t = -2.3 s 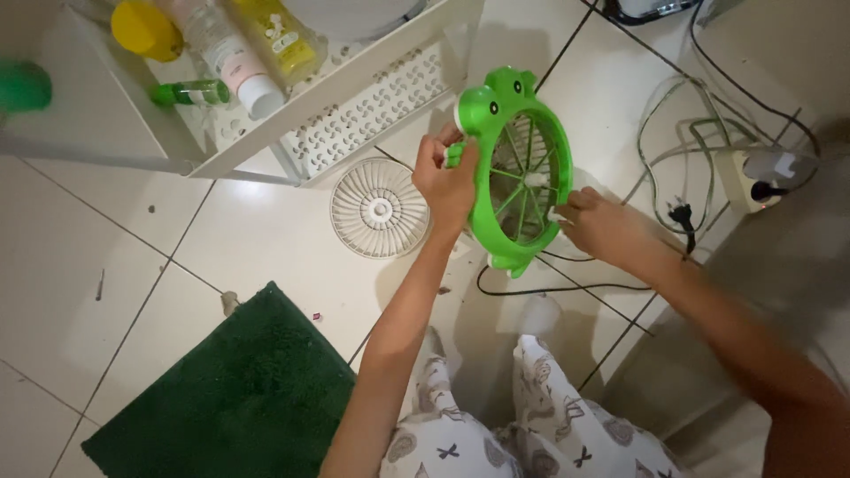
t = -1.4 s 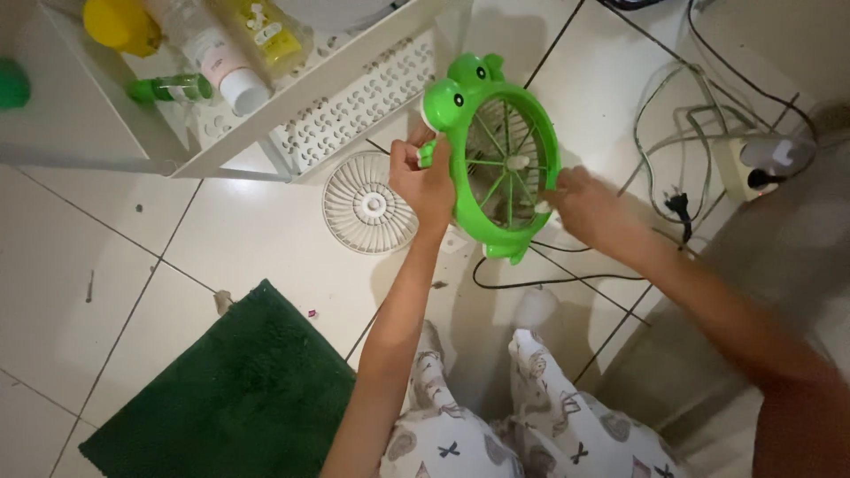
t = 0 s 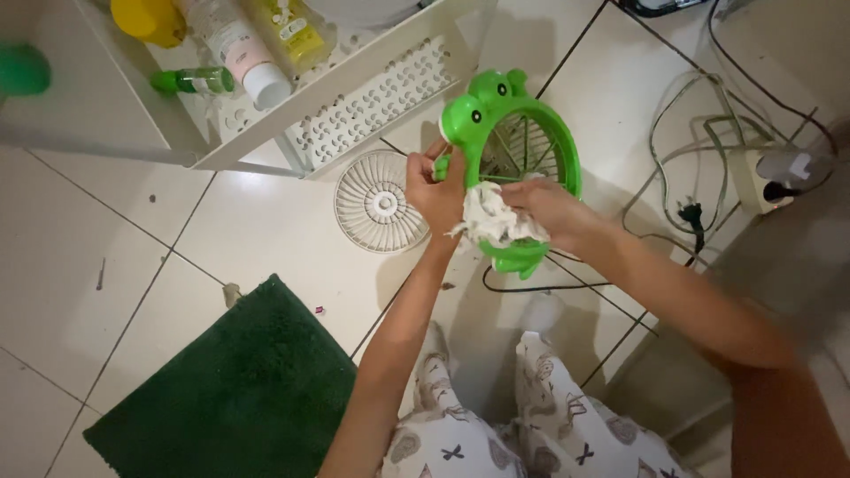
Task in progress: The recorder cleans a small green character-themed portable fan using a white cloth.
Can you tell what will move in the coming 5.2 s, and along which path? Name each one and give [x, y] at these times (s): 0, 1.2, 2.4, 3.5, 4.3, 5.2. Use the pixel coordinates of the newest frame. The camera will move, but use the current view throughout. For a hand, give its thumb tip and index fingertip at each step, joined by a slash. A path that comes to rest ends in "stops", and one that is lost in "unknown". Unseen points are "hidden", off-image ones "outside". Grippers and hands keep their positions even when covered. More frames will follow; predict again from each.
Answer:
green frog-shaped fan: [515, 167] [483, 180] [478, 173] [502, 189] [509, 199] [511, 200]
crumpled white cloth: [494, 216] [578, 163] [579, 163] [558, 158] [549, 121] [531, 151]
left hand: [458, 150]/[439, 172] [411, 167]/[399, 186] [443, 157]/[409, 126] [465, 164]/[428, 116] [474, 174]/[439, 134] [475, 180]/[443, 130]
right hand: [500, 196]/[486, 200] [597, 135]/[581, 133] [560, 163]/[565, 152] [549, 160]/[561, 151] [536, 120]/[545, 111] [517, 164]/[515, 148]

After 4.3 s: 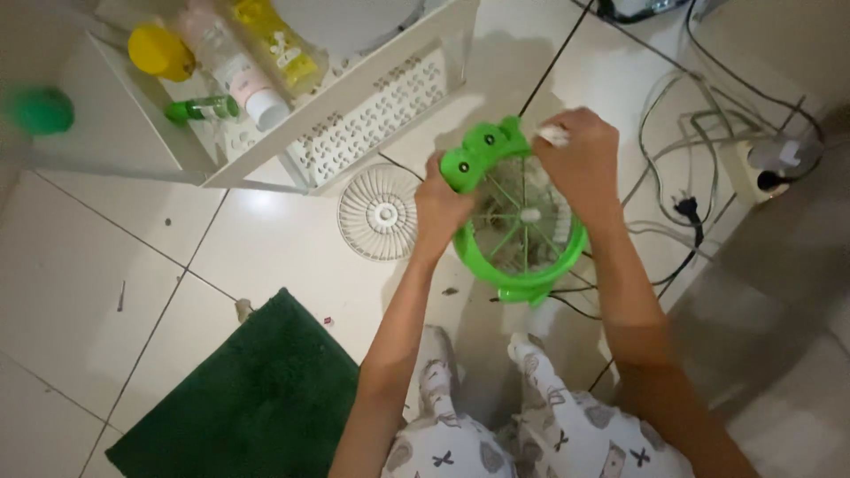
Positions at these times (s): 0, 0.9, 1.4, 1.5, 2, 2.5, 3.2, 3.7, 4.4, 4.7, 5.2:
green frog-shaped fan: [515, 212] [518, 214] [521, 213] [523, 214] [528, 218] [529, 215] [525, 216] [529, 207] [538, 194] [530, 180] [503, 143]
crumpled white cloth: [552, 135] [536, 165] [535, 187] [521, 182] [510, 197] [522, 195] [556, 198] [550, 168] [563, 170] [556, 169] [516, 154]
left hand: [480, 189]/[445, 151] [481, 194]/[449, 147] [488, 190]/[449, 147] [489, 188]/[452, 147] [500, 187]/[461, 147] [498, 190]/[462, 143] [487, 191]/[455, 150] [495, 192]/[459, 144] [519, 193]/[491, 129] [514, 180]/[489, 111] [481, 144]/[466, 75]
right hand: [540, 135]/[548, 127] [522, 178]/[520, 163] [515, 194]/[512, 179] [510, 174]/[512, 161] [523, 203]/[508, 200] [537, 222]/[529, 217] [544, 190]/[551, 180] [563, 180]/[550, 163] [580, 194]/[564, 179] [559, 182]/[561, 151] [520, 164]/[517, 134]

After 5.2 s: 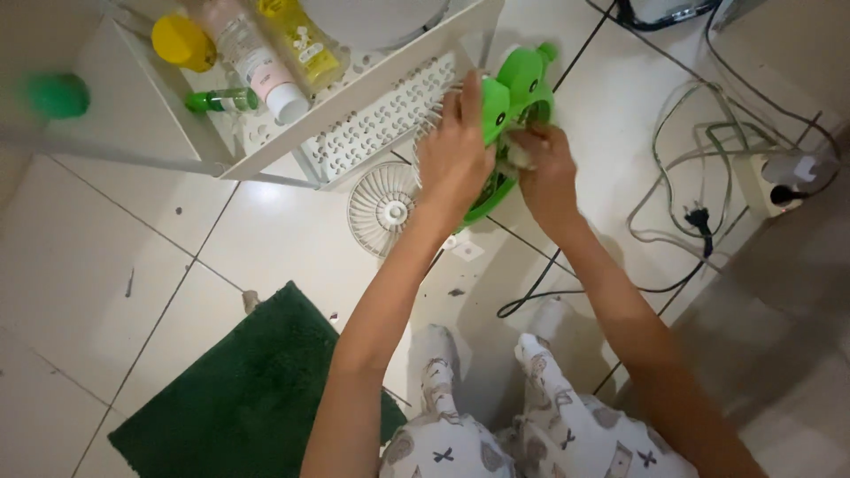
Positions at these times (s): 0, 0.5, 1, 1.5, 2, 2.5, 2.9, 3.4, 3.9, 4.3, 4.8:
green frog-shaped fan: [505, 139] [508, 133] [517, 130] [520, 132] [520, 132] [522, 122] [522, 131] [523, 126] [527, 123] [525, 116] [525, 112]
crumpled white cloth: [518, 151] [521, 158] [529, 153] [557, 168] [560, 132] [535, 149] [545, 135] [546, 125] [583, 133] [531, 146] [535, 147]
left hand: [484, 140]/[469, 72] [487, 142]/[490, 84] [493, 132]/[495, 66] [498, 134]/[488, 63] [499, 141]/[493, 70] [500, 137]/[493, 68] [499, 143]/[491, 72] [499, 141]/[496, 81] stops
right hand: [522, 161]/[519, 131] [522, 162]/[509, 151] [543, 173]/[532, 143] [568, 182]/[549, 168] [556, 137]/[555, 114] [539, 154]/[534, 134] [559, 148]/[543, 119] [552, 151]/[535, 131] [582, 153]/[576, 124] [555, 133]/[544, 132] [541, 134]/[532, 125]

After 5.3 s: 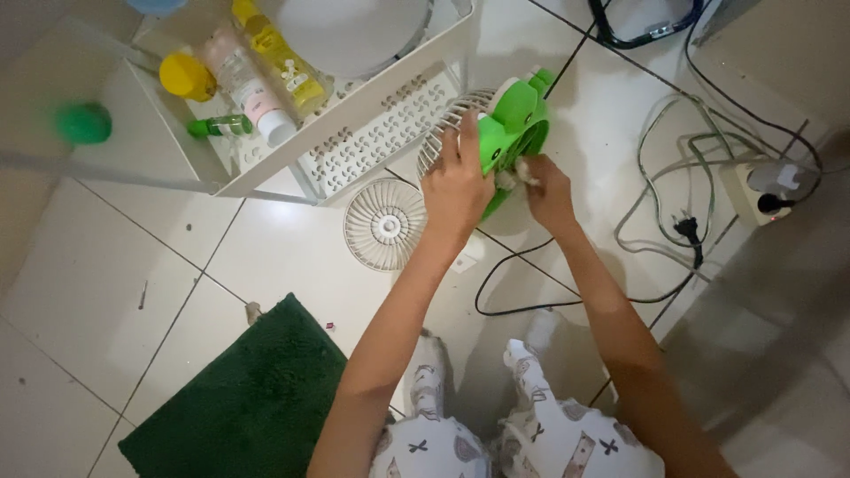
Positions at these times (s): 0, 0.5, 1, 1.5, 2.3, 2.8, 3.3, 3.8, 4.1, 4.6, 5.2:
crumpled white cloth: [525, 171] [511, 164] [567, 148] [497, 197] [489, 207] [484, 199] [474, 221] [485, 213] [504, 177] [481, 208] [535, 202]
left hand: [480, 162]/[467, 110] [479, 163]/[464, 110] [472, 155]/[446, 97] [477, 153]/[454, 97] [483, 149]/[458, 85] [482, 147]/[455, 86] [474, 147]/[453, 93] [480, 152]/[461, 92] [478, 148]/[457, 86] [470, 143]/[448, 87] [452, 180]/[407, 151]
right hand: [531, 180]/[520, 160] [528, 171]/[514, 145] [562, 173]/[573, 142] [515, 202]/[495, 181] [507, 207]/[492, 190] [501, 219]/[485, 191] [476, 218]/[470, 209] [499, 224]/[481, 200] [502, 187]/[495, 182] [494, 206]/[493, 191] [539, 196]/[553, 184]

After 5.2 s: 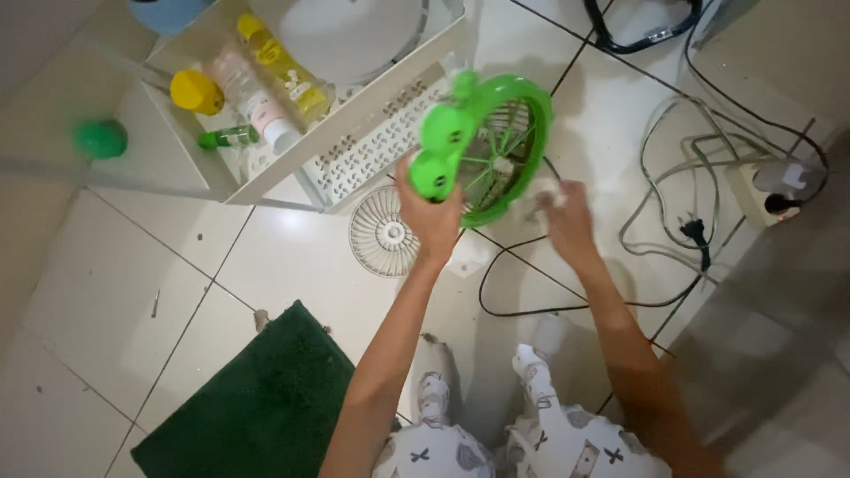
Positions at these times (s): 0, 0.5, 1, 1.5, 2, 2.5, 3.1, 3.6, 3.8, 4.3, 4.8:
green frog-shaped fan: [489, 149] [499, 165] [507, 175] [490, 162] [499, 160] [490, 160] [493, 165] [488, 161] [485, 161] [490, 163] [490, 169]
crumpled white cloth: [538, 203] [502, 213] [498, 228] [463, 248] [500, 230] [490, 233] [472, 241] [587, 137] [522, 194] [545, 105] [540, 189]
left hand: [454, 182]/[409, 154] [460, 199]/[410, 193] [453, 180]/[408, 162] [442, 188]/[420, 184] [446, 193]/[424, 186] [441, 195]/[421, 191] [443, 195]/[420, 191] [441, 191]/[417, 189] [439, 186]/[417, 186] [445, 179]/[419, 175] [444, 179]/[422, 175]
right hand: [542, 197]/[555, 185] [525, 207]/[522, 200] [510, 230]/[511, 209] [482, 253]/[474, 242] [512, 243]/[509, 223] [506, 238]/[499, 220] [484, 250]/[479, 233] [576, 151]/[575, 140] [546, 201]/[525, 187] [567, 145]/[555, 139] [554, 201]/[540, 193]

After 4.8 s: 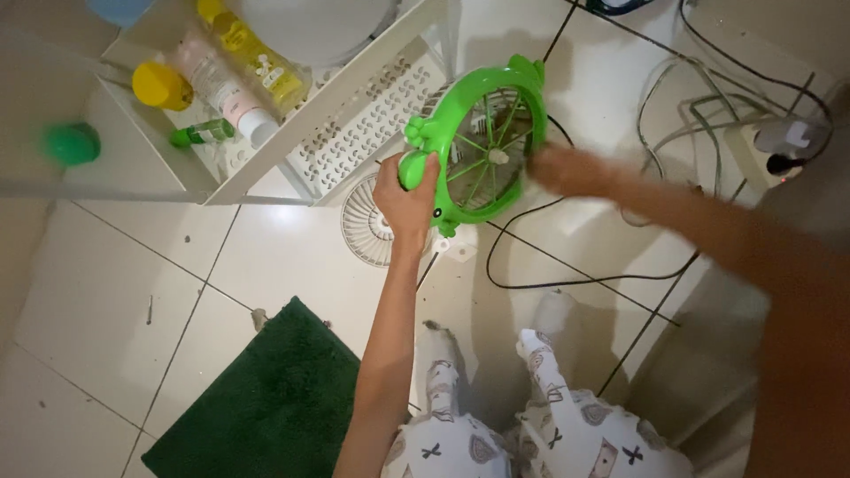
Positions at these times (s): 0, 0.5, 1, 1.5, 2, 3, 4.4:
crumpled white cloth: [531, 162] [542, 129] [543, 138] [532, 156] [525, 62] [530, 100] hidden
left hand: [432, 157]/[409, 155] [439, 151]/[415, 148] [443, 149]/[420, 154] [442, 147]/[418, 142] [441, 143]/[417, 140] [449, 146]/[426, 143] [464, 146]/[438, 138]
right hand: [546, 173]/[531, 166] [563, 155]/[554, 145] [554, 156]/[535, 142] [546, 176]/[536, 159] [545, 86]/[532, 74] [544, 96]/[545, 94] [513, 112]/[504, 112]

